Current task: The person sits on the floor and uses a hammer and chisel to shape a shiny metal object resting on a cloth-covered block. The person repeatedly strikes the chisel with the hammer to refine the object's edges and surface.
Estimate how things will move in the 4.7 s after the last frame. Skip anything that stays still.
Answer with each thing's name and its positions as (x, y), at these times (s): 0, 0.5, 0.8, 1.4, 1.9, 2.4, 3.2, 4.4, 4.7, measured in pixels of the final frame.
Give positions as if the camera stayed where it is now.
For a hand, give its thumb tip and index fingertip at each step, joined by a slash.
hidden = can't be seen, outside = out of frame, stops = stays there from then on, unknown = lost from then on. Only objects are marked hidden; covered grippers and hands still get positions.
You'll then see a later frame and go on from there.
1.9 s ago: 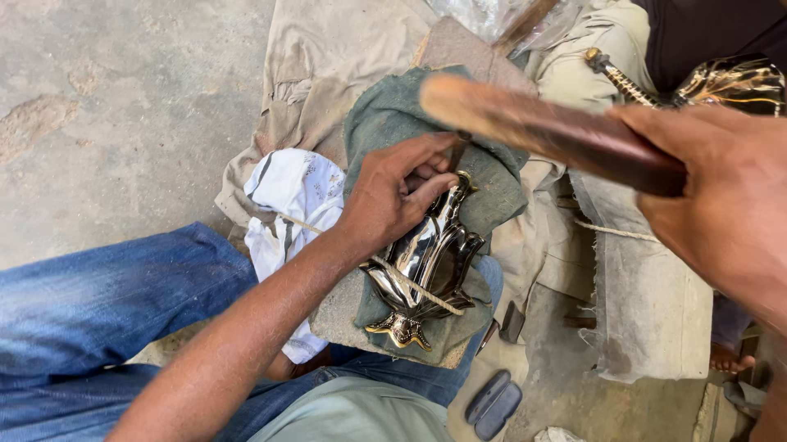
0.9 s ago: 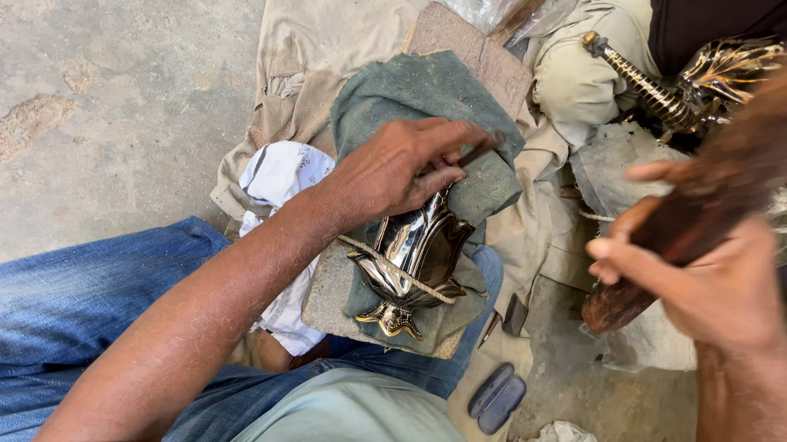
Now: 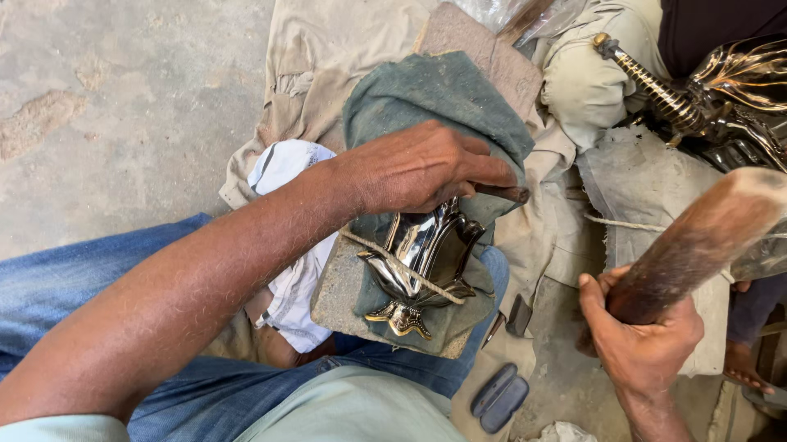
wooden mallet stick: (682, 255) (621, 291) (546, 257) (639, 203) (593, 208) (577, 152) (548, 78) (703, 147) (589, 210)
small steel chisel: (498, 192) (492, 204) (481, 205) (474, 157) (467, 163) (456, 149) (433, 124) (494, 152) (492, 168)
left hand: (472, 199)/(514, 176) (460, 200)/(497, 201) (452, 191)/(493, 191) (464, 177)/(487, 136) (461, 180)/(485, 149) (454, 171)/(465, 122) (447, 158)/(436, 121) (468, 178)/(499, 130) (472, 188)/(510, 149)
right hand: (577, 281)/(599, 276) (577, 280)/(605, 272) (553, 285)/(572, 272) (610, 267)/(661, 208) (648, 263)/(648, 193) (640, 201)/(628, 140) (618, 86)/(611, 48) (613, 237)/(627, 204) (595, 266)/(612, 241)

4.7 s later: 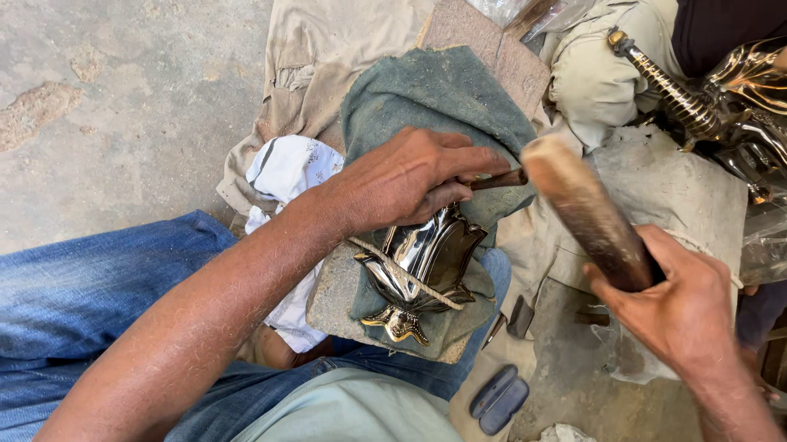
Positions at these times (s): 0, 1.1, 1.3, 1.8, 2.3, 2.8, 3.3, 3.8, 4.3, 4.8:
wooden mallet stick: (593, 219) (612, 175) (712, 102) (644, 71) (595, 84) (710, 138) (680, 243) (681, 240) (606, 130) (538, 13)
small steel chisel: (494, 180) (460, 137) (467, 150) (458, 136) (444, 137) (481, 152) (498, 194) (452, 112) (421, 124) (424, 121)
left hand: (473, 199)/(513, 161) (454, 173)/(466, 124) (458, 180)/(473, 133) (454, 175)/(456, 127) (452, 172)/(453, 126) (464, 184)/(489, 132) (475, 205)/(517, 177) (457, 149)/(460, 105) (443, 143)/(422, 127) (445, 140)/(423, 118)
right hand: (597, 276)/(615, 251) (641, 226)/(650, 180) (629, 187)/(652, 165) (632, 144)/(632, 90) (641, 155)/(650, 92) (630, 208)/(653, 182) (588, 279)/(611, 271) (580, 269)/(601, 265) (646, 189)/(655, 121) (645, 74)/outside

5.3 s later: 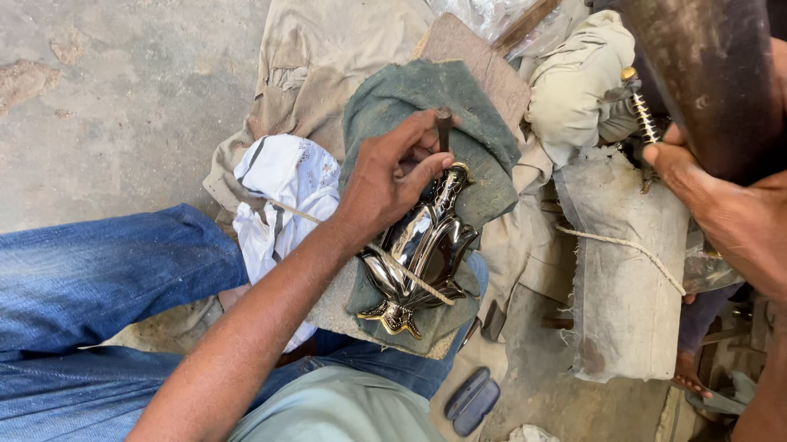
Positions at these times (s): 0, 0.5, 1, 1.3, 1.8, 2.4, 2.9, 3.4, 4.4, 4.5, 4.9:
wooden mallet stick: (707, 80) (579, 127) (538, 100) (512, 74) (668, 62) (595, 203) (651, 235) (702, 278) (604, 174) (619, 164) (572, 207)
small steel chisel: (443, 135) (438, 151) (426, 138) (417, 131) (443, 137) (464, 165) (479, 187) (443, 136) (450, 152) (452, 155) (454, 173)
left hand: (448, 164)/(448, 117) (447, 174)/(448, 144) (440, 161)/(424, 129) (436, 153)/(419, 124) (447, 167)/(445, 127) (456, 185)/(477, 147) (461, 194)/(484, 175) (448, 168)/(450, 120) (447, 177)/(459, 127) (445, 178)/(459, 134) (447, 187)/(459, 163)
right hand: (642, 145)/(658, 89) (656, 161)/(652, 102) (651, 118)/(612, 53) (642, 105)/(607, 34) (613, 91)/(613, 49) (609, 272)/(641, 229) (602, 277)/(632, 271) (646, 288)/(691, 244) (621, 245)/(650, 224) (611, 245)/(642, 227) (591, 259)/(618, 234)

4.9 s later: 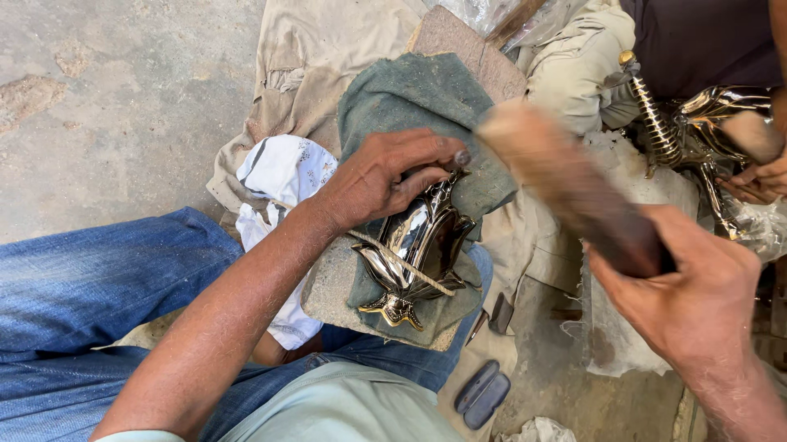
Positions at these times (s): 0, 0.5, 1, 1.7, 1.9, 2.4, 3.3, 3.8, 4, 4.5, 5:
wooden mallet stick: (575, 193) (578, 220) (615, 191) (658, 194) (600, 190) (650, 144) (583, 110) (554, 224) (634, 160) (622, 96) (447, 312)
small steel chisel: (455, 162) (428, 157) (503, 157) (510, 169) (507, 159) (495, 148) (479, 133) (455, 138) (465, 138) (460, 138) (445, 163)
shiny ornate metal vase: (417, 244) (417, 244) (417, 244) (417, 244) (417, 244) (417, 244) (417, 244) (417, 244) (417, 244) (417, 244) (432, 250)
left hand: (448, 177)/(460, 152) (445, 166)/(452, 148) (482, 171)/(517, 139) (488, 174)/(520, 153) (486, 171)/(525, 147) (479, 166)/(505, 129) (465, 164)/(484, 116) (443, 172)/(457, 120) (448, 172)/(470, 121) (447, 175)/(460, 122) (428, 186)/(445, 162)
right hand: (595, 245)/(622, 218) (554, 269)/(576, 252) (556, 258)/(575, 236) (589, 235)/(614, 211) (571, 233)/(588, 214) (585, 209)/(605, 174) (580, 189)/(589, 158) (508, 263)/(526, 226) (554, 221)/(579, 191) (563, 153)/(569, 117) (432, 340)/(443, 312)

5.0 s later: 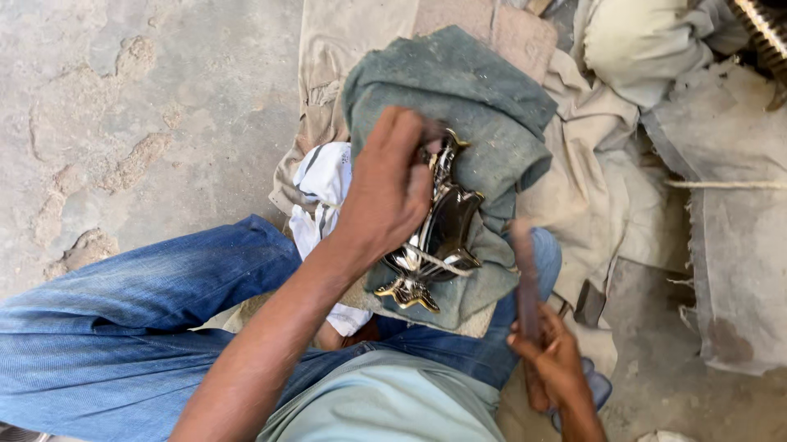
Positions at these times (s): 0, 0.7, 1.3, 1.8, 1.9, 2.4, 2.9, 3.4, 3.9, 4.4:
wooden mallet stick: (529, 307) (482, 342) (482, 339) (531, 333) (534, 335) (597, 277) (670, 277) (580, 212) (599, 238) (450, 157)
small steel chisel: (430, 138) (425, 160) (382, 104) (445, 114) (453, 100) (473, 112) (475, 137) (515, 152) (442, 125) (342, 242)
shiny ornate metal vase: (434, 226) (417, 262) (422, 224) stops
left hand: (421, 164)/(427, 137) (467, 201)/(440, 194) (403, 121)/(385, 106) (450, 142)/(445, 127) (461, 138)/(462, 118) (471, 141)/(478, 108) (462, 165)/(480, 133) (489, 172)/(524, 136) (433, 157)/(442, 127) (343, 264)/(340, 236)
right hand: (512, 338)/(524, 308) (466, 352)/(493, 323) (471, 352)/(492, 328) (524, 362)/(519, 327) (516, 360)/(515, 316) (557, 317)/(573, 284) (583, 310)/(619, 282) (544, 277)/(557, 257) (542, 293)/(558, 262) (458, 251)/(458, 192)

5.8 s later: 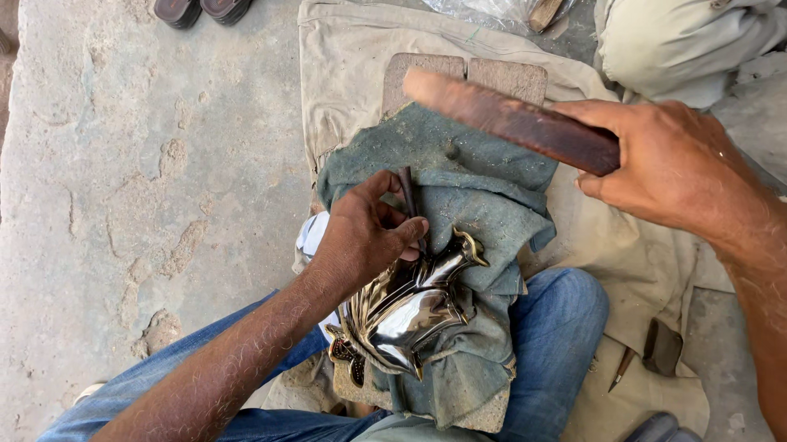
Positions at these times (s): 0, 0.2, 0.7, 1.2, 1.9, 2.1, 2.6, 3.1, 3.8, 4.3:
wooden mallet stick: (514, 120) (499, 120) (499, 139) (544, 81) (528, 154) (639, 135) (514, 124) (512, 168) (530, 174) (544, 128)
small steel chisel: (409, 203) (411, 204) (412, 205) (414, 207) (421, 212) (424, 213) (420, 216) (425, 208) (427, 215) (415, 223)
left hand: (421, 223)/(408, 197) (420, 226)/(408, 197) (424, 231)/(410, 204) (423, 229)/(418, 203) (425, 237)/(421, 217) (424, 239)/(420, 210) (425, 237)/(418, 194) (424, 241)/(425, 197) (423, 248)/(422, 200) (419, 255)/(418, 205)
right hand: (585, 187)/(566, 117) (575, 169)/(542, 102) (585, 168)/(547, 116) (576, 171)/(563, 109) (594, 219)/(570, 146) (591, 161)/(603, 102) (571, 203)/(567, 150) (571, 231)/(565, 191) (587, 229)/(577, 176) (588, 208)/(588, 164)

